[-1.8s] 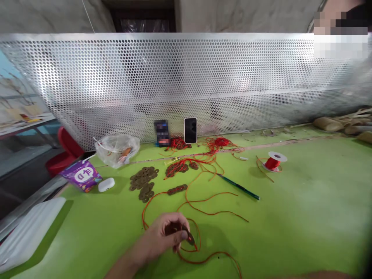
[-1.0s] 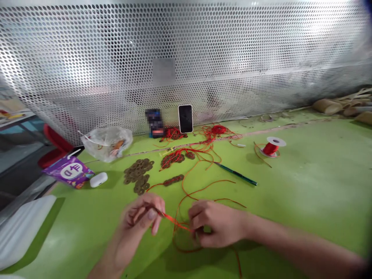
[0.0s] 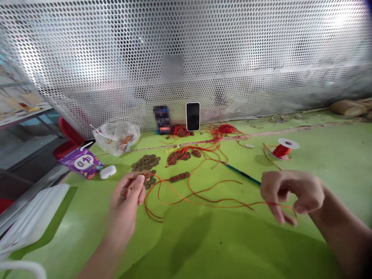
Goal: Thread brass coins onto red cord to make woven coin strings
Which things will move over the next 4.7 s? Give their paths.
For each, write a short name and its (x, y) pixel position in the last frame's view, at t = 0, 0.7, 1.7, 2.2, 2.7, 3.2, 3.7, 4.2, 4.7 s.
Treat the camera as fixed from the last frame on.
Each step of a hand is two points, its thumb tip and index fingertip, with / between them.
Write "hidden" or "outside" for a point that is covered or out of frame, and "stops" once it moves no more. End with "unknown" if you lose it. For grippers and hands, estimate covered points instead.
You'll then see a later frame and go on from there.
brass coin string on red cord: (144, 177) (160, 187) (204, 233) (207, 236) (202, 226) (196, 217) (185, 203) (162, 181) (160, 180)
left hand: (146, 175)/(144, 178) (157, 189)/(159, 187) (186, 240)/(204, 237) (188, 245)/(210, 240) (189, 228)/(200, 227) (192, 216)/(197, 222) (182, 204)/(185, 206) (159, 184)/(156, 185) (159, 182)/(156, 184)
right hand: (285, 206)/(274, 210) (236, 180)/(236, 183) (216, 211)/(211, 208) (216, 220)/(209, 222) (214, 226)/(201, 233) (206, 224)/(199, 215) (211, 215)/(193, 203) (231, 173)/(222, 167) (257, 146)/(259, 143)

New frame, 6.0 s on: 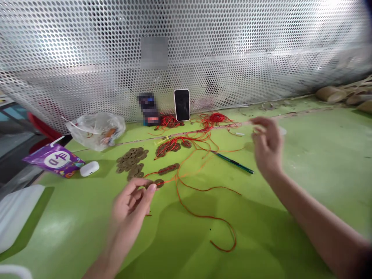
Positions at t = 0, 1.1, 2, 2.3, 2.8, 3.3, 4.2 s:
brass coin string on red cord: (156, 184) (180, 209) (182, 206) (180, 211) (181, 209) (181, 210) (183, 206)
left hand: (156, 185)/(153, 190) (182, 212)/(186, 203) (181, 211)/(181, 196) (183, 213)/(184, 205) (182, 211)/(185, 203) (180, 213)/(186, 203) (177, 211)/(183, 202)
right hand: (252, 137)/(250, 126) (187, 211)/(196, 219) (187, 207)/(195, 216) (191, 212)/(190, 216) (194, 209)/(190, 207) (195, 207)/(192, 207) (197, 204)/(194, 205)

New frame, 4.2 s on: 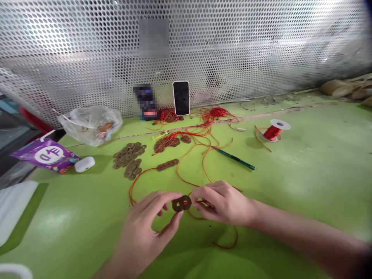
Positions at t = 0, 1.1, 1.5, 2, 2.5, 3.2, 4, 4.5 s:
brass coin string on red cord: (182, 204) (182, 209) (181, 213) (182, 212) (182, 211) (182, 210) (182, 212) (181, 214)
left hand: (176, 209)/(182, 200) (185, 217)/(186, 196) (185, 215)/(187, 209) (185, 214)/(187, 207) (183, 212)/(185, 204) (183, 216)/(183, 214) (184, 215)/(183, 208) (185, 219)/(183, 211)
right hand: (197, 201)/(194, 203) (197, 204)/(194, 207) (195, 210)/(193, 208) (196, 209)/(192, 208) (196, 208)/(192, 207) (198, 207)/(192, 207) (197, 207)/(194, 210) (196, 211)/(191, 209)

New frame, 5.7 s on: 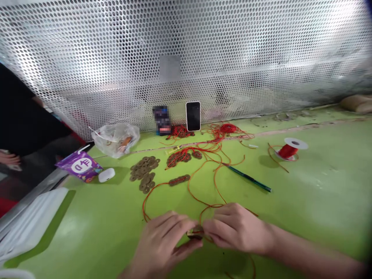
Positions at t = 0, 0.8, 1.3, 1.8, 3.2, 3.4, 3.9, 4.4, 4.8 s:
brass coin string on red cord: (195, 232) (196, 223) (197, 225) (205, 212) (190, 194) (177, 183) (170, 181) (211, 230) (209, 222)
left hand: (202, 239)/(198, 230) (181, 229)/(184, 208) unknown
right hand: (211, 228)/(212, 236) (210, 223)/(206, 223) (212, 224)/(206, 223) (223, 211)/(216, 210) (214, 199)/(217, 201) (224, 180)/(226, 186) (249, 148)/(252, 156) (216, 214)/(215, 215) (229, 203)/(222, 197)

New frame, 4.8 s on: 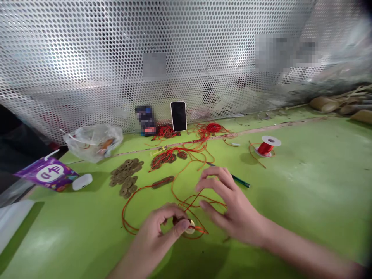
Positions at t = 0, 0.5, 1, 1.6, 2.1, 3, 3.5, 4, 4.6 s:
brass coin string on red cord: (188, 226) (187, 223) (194, 233) (191, 231) (186, 226) (168, 221) (169, 225) (170, 226) (172, 227)
single brass coin: hidden hidden hidden hidden (137, 177) (199, 196) (195, 210) (195, 211) (194, 214)
left hand: (191, 218)/(189, 227) (189, 217)/(186, 230) (196, 231)/(196, 239) (189, 228)/(196, 229) (189, 223)/(189, 229) (171, 215)/(172, 225) (170, 220)/(172, 228) (171, 221)/(172, 230) (174, 223)/(174, 232)

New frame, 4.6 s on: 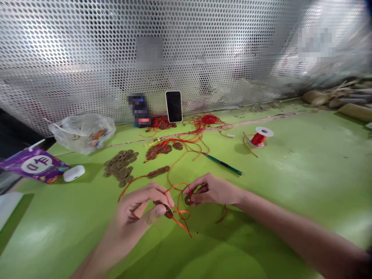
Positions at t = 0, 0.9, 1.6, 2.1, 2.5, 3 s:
brass coin string on red cord: (167, 211) (167, 211) (167, 212) (168, 212) (174, 211) (180, 215)
left hand: (169, 207)/(169, 215) (169, 206)/(169, 214) (168, 207)/(169, 214) (168, 207)/(169, 216) (175, 206)/(177, 215) (184, 209)/(183, 218)
right hand: (188, 202)/(183, 198) (188, 203)/(183, 199) (189, 204)/(184, 200) (189, 206)/(184, 201) (190, 201)/(185, 194) (192, 200)/(184, 189)

